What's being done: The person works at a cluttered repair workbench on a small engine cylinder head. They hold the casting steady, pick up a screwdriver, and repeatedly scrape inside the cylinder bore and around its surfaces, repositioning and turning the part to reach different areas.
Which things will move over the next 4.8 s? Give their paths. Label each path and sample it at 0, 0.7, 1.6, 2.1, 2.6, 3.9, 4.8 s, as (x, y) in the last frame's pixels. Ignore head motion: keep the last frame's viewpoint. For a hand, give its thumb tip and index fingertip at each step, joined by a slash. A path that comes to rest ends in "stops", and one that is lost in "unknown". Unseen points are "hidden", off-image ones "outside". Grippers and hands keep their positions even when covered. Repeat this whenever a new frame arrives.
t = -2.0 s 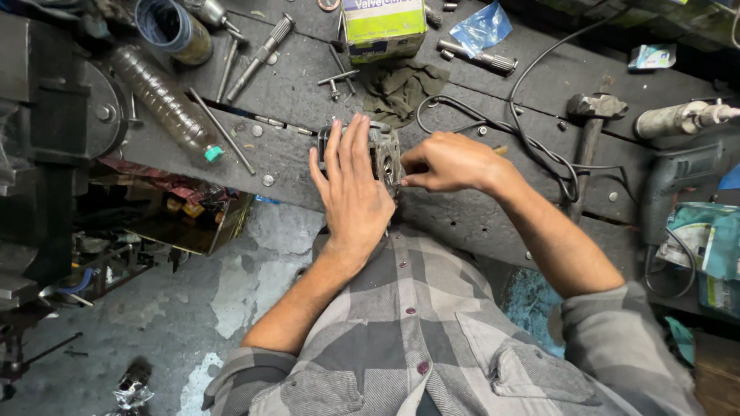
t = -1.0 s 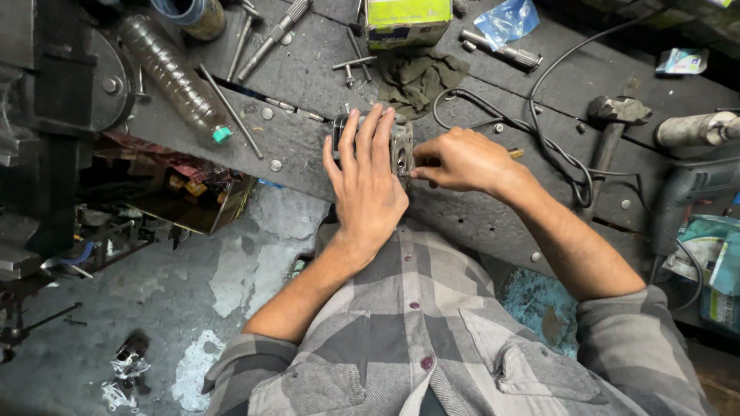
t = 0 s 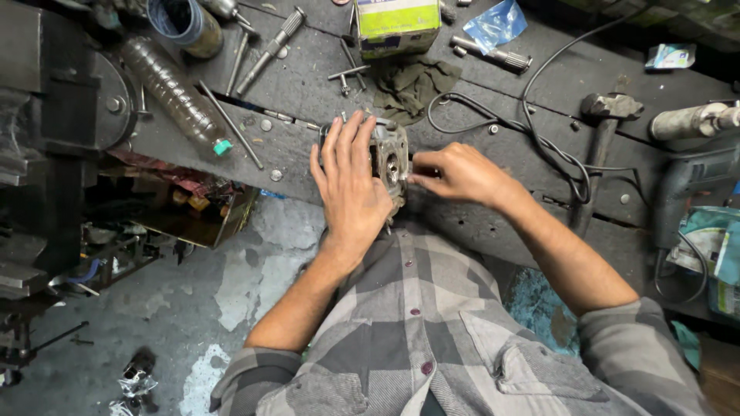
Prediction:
grey metal cylinder head: (384, 162) (380, 155) (385, 157) (340, 167) (387, 158) (373, 150) (397, 166)
yellow-handled screwdriver: (451, 177) (452, 174) (458, 165) (464, 155) (440, 166) (430, 179) (458, 173)
left hand: (368, 181)/(367, 118) (365, 174)/(369, 112) (373, 172)/(381, 116) (312, 172)/(291, 145) (372, 207)/(354, 157) (356, 203)/(348, 137) (391, 219)/(367, 148)
right hand: (409, 180)/(414, 167) (406, 169)/(418, 160) (410, 182)/(413, 168) (435, 143)/(444, 141) (406, 171)/(414, 163) (384, 165)/(393, 157) (409, 169)/(414, 162)

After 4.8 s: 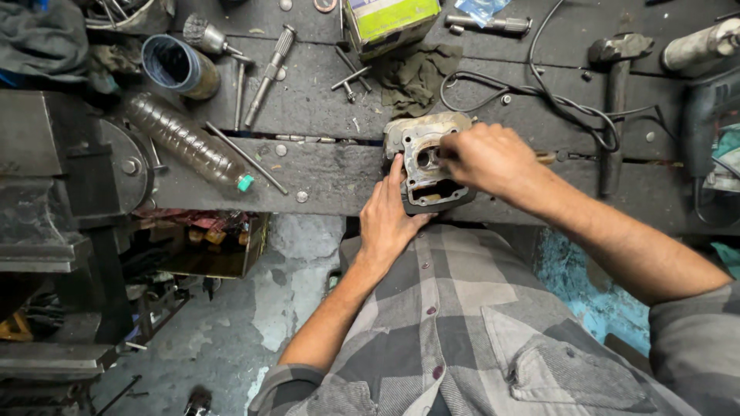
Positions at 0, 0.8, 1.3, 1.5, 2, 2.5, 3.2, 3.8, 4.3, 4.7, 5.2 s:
grey metal cylinder head: (428, 164) (418, 165) (426, 154) (429, 150) (436, 140) (447, 147) (450, 132) (465, 135) (462, 124) (467, 120) (467, 118)
yellow-handled screwdriver: (495, 157) (479, 174) (474, 176) (472, 177) (468, 179) (512, 162) (497, 146) (528, 139) (523, 150) (524, 151) (525, 158)
left hand: (432, 217)/(395, 154) (396, 146)/(397, 123) unknown
right hand: (444, 164)/(445, 156) (438, 175)/(439, 165) (448, 172)/(462, 169) (459, 180)/(472, 178) (441, 187)/(444, 176) (481, 170)/(480, 156) (469, 143)/(468, 135) (483, 140)/(483, 132) (496, 145)/(488, 134) (501, 148)/(489, 130) (495, 144)/(496, 134)

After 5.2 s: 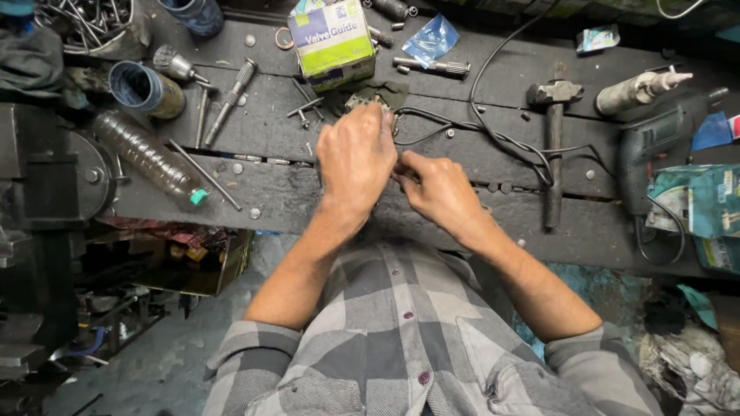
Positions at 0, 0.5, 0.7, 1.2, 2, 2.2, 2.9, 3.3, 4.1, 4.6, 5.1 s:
grey metal cylinder head: (368, 144) (371, 150) (370, 145) (372, 149) (371, 151) (375, 152) (355, 159) (335, 195) (360, 201) (359, 196) (353, 195)
yellow-handled screwdriver: (430, 185) (439, 184) (430, 175) (430, 170) (440, 186) (446, 181) (443, 171) (429, 198) (411, 220) (402, 221) (398, 228)
left hand: (387, 117)/(378, 123) (385, 110)/(375, 114) (395, 118)/(387, 120) (397, 116)/(387, 120) (394, 114)/(384, 118) (396, 111)/(384, 117) (356, 116)/(347, 120) (291, 190)/(298, 196) (354, 247)/(335, 167) (346, 246)/(324, 170) (340, 247)/(320, 168)
right hand: (403, 170)/(405, 161) (412, 168)/(408, 163) (406, 178)/(405, 169) (405, 178)/(406, 167) (411, 177)/(410, 171) (413, 171)/(414, 168) (419, 172)/(421, 172) (407, 193)/(410, 188) (377, 216)/(376, 207) (362, 219)/(367, 204) (360, 210)/(369, 200)

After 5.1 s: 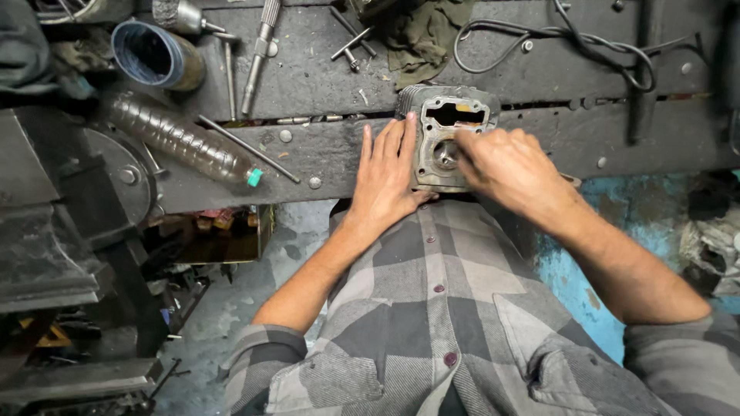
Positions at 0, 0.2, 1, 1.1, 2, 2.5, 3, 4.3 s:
grey metal cylinder head: (446, 139) (444, 138) (441, 138) (442, 139) (445, 136) (453, 135) (471, 136) (538, 159)
yellow-handled screwdriver: (511, 169) (509, 169) (510, 176) (512, 175) (516, 173) (537, 151) (554, 148) outside
left hand: (433, 199)/(406, 114) (432, 200)/(406, 114) (431, 199)/(403, 116) (431, 200)/(403, 116) (438, 200)/(405, 114) (440, 199)/(409, 115) (453, 200)/(421, 111) (556, 219)/(503, 140)
right hand: (461, 155)/(468, 142) (458, 165)/(465, 151) (458, 162)/(468, 151) (459, 165)/(468, 152) (470, 163)/(475, 154) (479, 162)/(484, 150) (533, 164)/(520, 149) (568, 101)/(551, 80)

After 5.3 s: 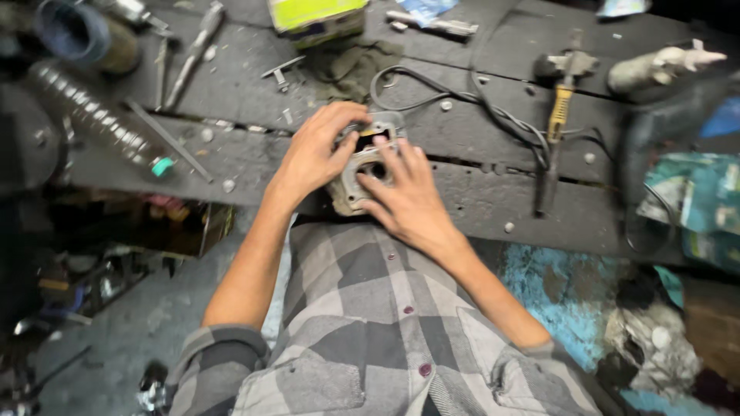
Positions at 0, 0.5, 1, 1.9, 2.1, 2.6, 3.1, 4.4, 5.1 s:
yellow-handled screwdriver: (564, 97) (564, 97) (565, 71) (529, 67) (529, 67) (529, 67) (529, 67) hidden hidden
green and white Valve Guide box: (318, 17) (318, 17) (318, 17) outside (333, 15) outside outside hidden hidden
left hand: (354, 137)/(360, 118) (358, 221)/(313, 147) (314, 185)/(313, 111) (334, 18)/outside (336, 53)/outside outside (299, 152)/(281, 136) (186, 386)/(156, 395) outside
right hand: (377, 204)/(376, 179) (497, 121)/(518, 104) (557, 74)/(582, 48) (429, 125)/(440, 92) (438, 135)/(445, 108) (445, 137)/(447, 113) (433, 156)/(434, 132) (184, 333)/(172, 328) outside

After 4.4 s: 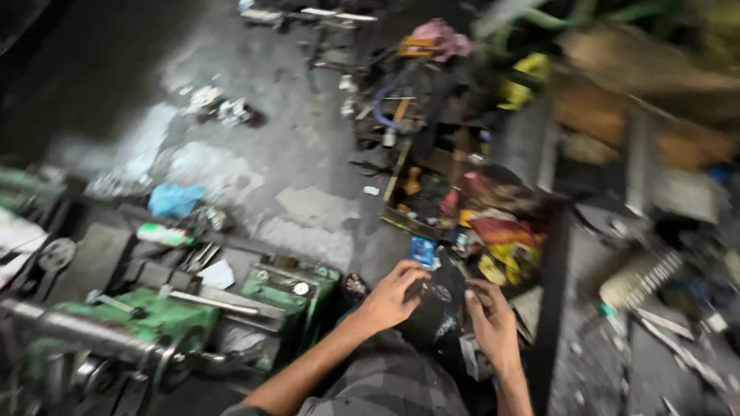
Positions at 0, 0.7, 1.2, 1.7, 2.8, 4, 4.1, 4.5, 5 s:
left hand: (424, 297)/(430, 277) (280, 136)/(276, 124) (211, 65)/(203, 58) (17, 29)/(6, 22) outside outside outside outside outside
right hand: (468, 302)/(468, 289) (318, 115)/(309, 114) (215, 26)/(210, 33) (88, 36)/(86, 43) outside outside outside outside outside

